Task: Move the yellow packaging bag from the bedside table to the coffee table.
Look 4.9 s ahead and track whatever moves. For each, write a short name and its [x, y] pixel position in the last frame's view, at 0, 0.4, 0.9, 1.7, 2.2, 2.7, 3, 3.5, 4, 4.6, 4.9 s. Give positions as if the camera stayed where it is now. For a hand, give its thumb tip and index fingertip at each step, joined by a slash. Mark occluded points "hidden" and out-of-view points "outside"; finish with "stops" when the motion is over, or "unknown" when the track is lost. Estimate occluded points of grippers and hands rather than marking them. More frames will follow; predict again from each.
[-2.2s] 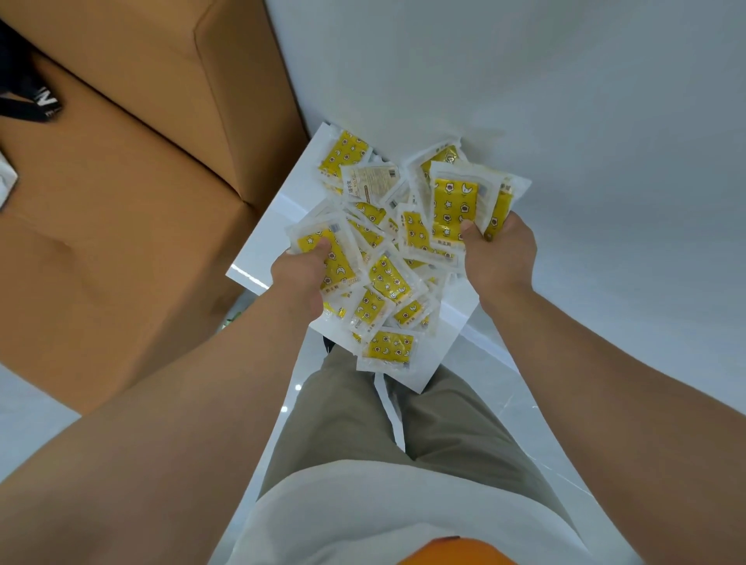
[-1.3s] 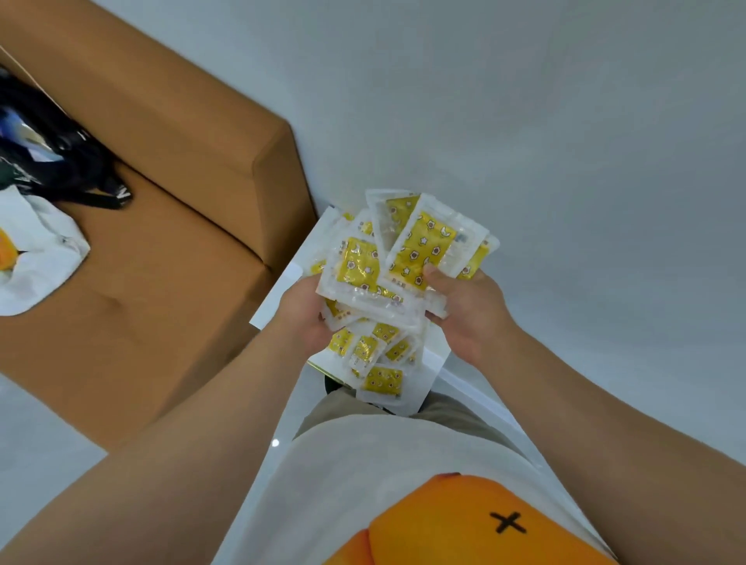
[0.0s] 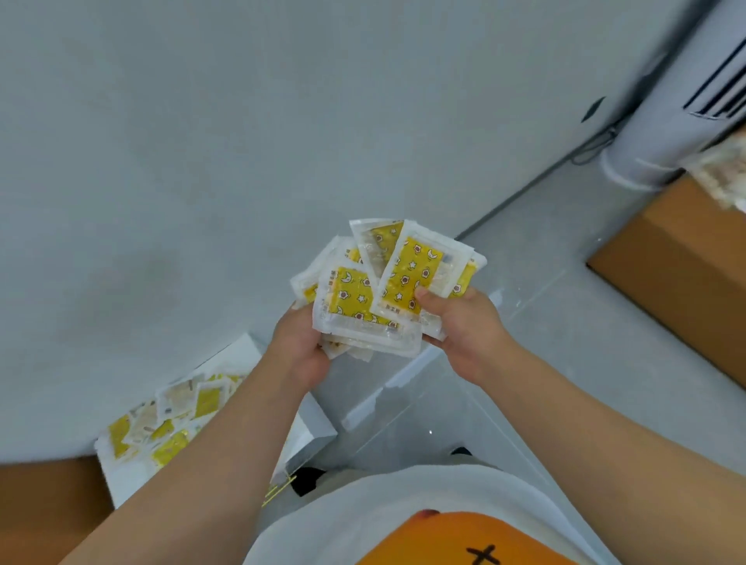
bunch of yellow packets: [332, 291] [636, 265] outside outside outside outside outside outside outside hidden hidden
bunch of yellow packets: [410, 277] [717, 309] outside outside outside outside outside outside outside outside hidden
left hand: [347, 301]/[348, 287] [644, 290]/[645, 269] outside outside outside outside outside outside outside outside outside
right hand: [415, 293]/[415, 278] [729, 325]/[740, 311] outside outside outside outside outside outside outside unknown

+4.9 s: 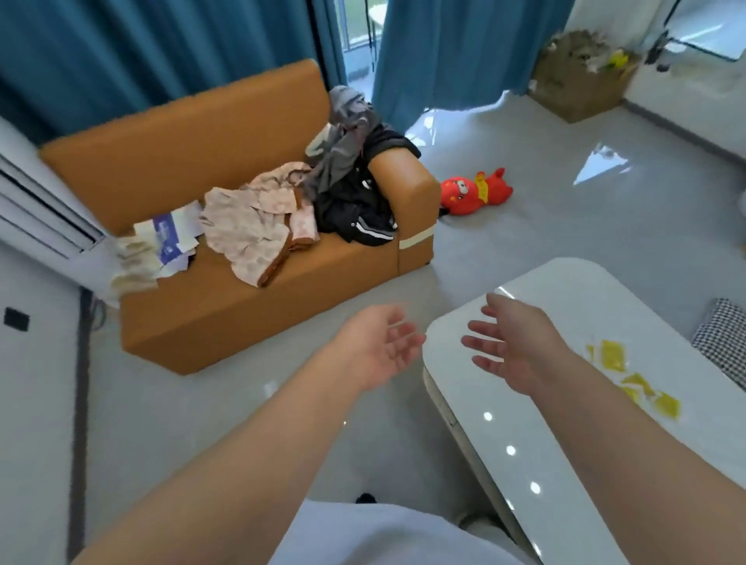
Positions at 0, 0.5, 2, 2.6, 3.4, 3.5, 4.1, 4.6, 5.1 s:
left hand: [402, 315]/[408, 320] [90, 436]/[97, 438] unknown
right hand: [484, 301]/[475, 313] [124, 364]/[141, 375] outside outside outside outside outside outside outside

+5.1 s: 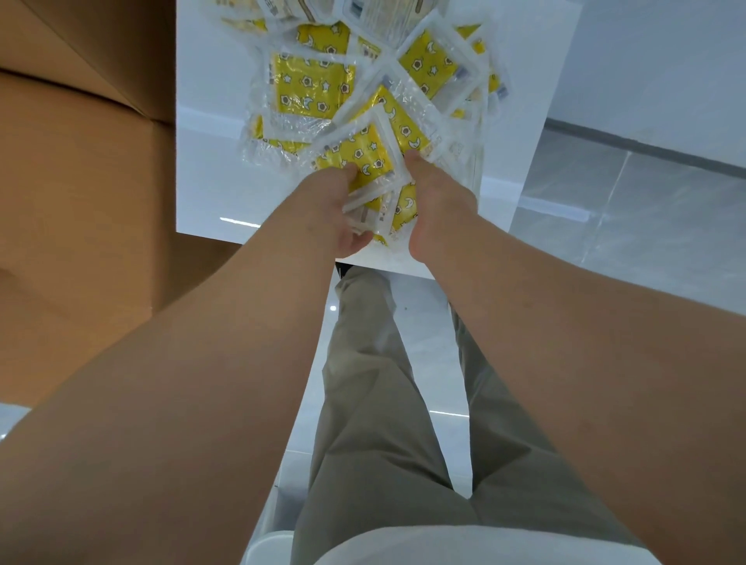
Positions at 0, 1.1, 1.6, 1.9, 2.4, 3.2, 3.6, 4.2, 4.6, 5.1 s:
bunch of yellow packets: [356, 157] [328, 153] [322, 134] [326, 110] [298, 136] [156, 27] hidden hidden hidden outside
bunch of yellow packets: [406, 140] [441, 145] [438, 150] [411, 138] [417, 154] [622, 90] hidden hidden hidden outside
left hand: [361, 164]/[351, 188] [329, 168]/[321, 170] [322, 122]/[295, 142] [323, 112]/[283, 108] [295, 143]/[279, 142] [115, 83]/[111, 54] unknown
right hand: [395, 147]/[419, 182] [444, 149]/[462, 143] [454, 147]/[467, 145] [428, 138]/[439, 135] [432, 151]/[443, 150] [687, 119]/[676, 86] unknown

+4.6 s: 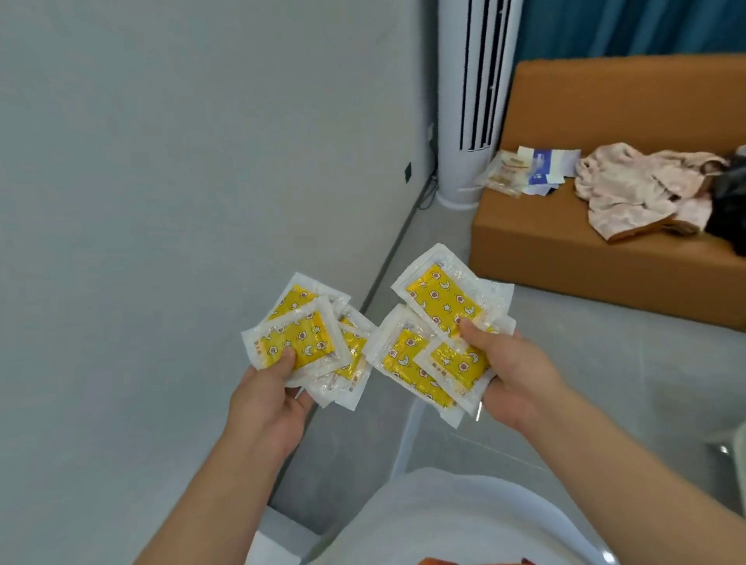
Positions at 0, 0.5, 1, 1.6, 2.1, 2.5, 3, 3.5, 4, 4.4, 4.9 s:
bunch of yellow packets: [309, 339] [574, 261] outside outside outside outside outside outside outside hidden hidden
bunch of yellow packets: [438, 333] [705, 331] outside outside outside outside outside outside outside hidden hidden
left hand: [299, 350]/[296, 336] [556, 268]/[555, 256] outside outside outside outside outside outside outside [739, 421]/[736, 418] outside
right hand: [455, 325]/[456, 316] [738, 335]/[741, 330] outside outside outside outside outside outside outside outside [479, 488]/[471, 494]

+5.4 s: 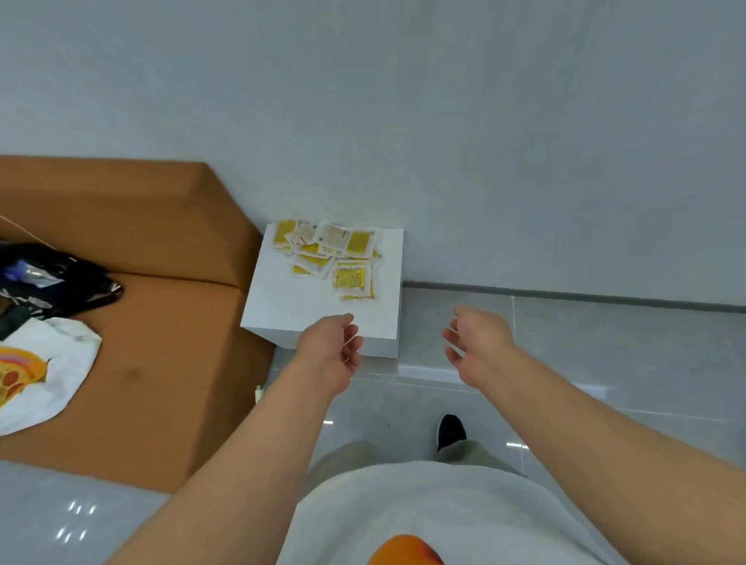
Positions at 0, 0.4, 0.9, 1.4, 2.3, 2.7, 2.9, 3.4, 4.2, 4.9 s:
bunch of yellow packets: [294, 234] [294, 234] [294, 234] [292, 233] [296, 232] [291, 231] [283, 230] [265, 201] [323, 157] [649, 434]
bunch of yellow packets: [359, 242] [359, 242] [359, 242] [355, 244] [346, 248] [345, 246] [345, 238] [340, 222] [383, 225] outside
left hand: [356, 324]/[357, 321] [275, 279]/[280, 280] unknown
right hand: [456, 312]/[452, 310] [373, 252]/[373, 257] unknown

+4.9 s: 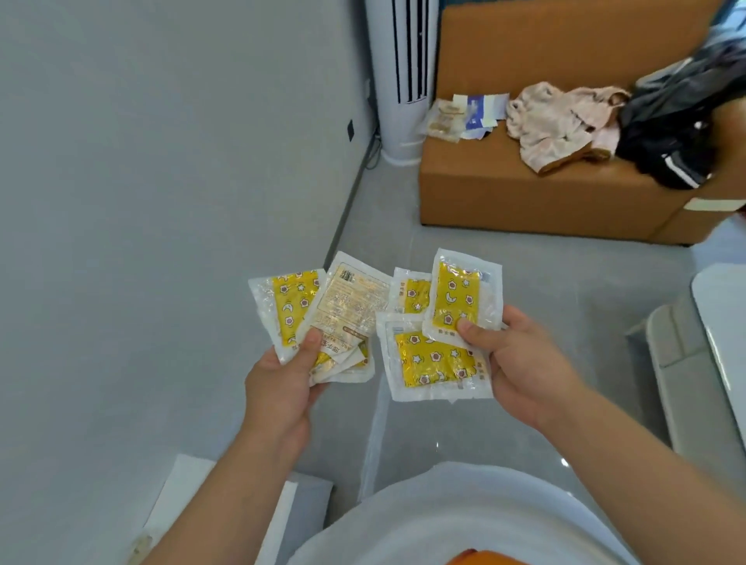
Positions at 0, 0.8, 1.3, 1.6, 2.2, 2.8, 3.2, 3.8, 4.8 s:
bunch of yellow packets: [323, 315] [685, 171] outside outside outside outside outside outside hidden
bunch of yellow packets: [443, 326] outside outside outside outside outside outside outside hidden
left hand: [321, 334]/[317, 326] [658, 190]/[651, 192] outside outside outside outside outside outside [513, 143]/[500, 153]
right hand: [456, 329]/[454, 307] outside outside outside outside outside outside outside [523, 129]/[531, 135]

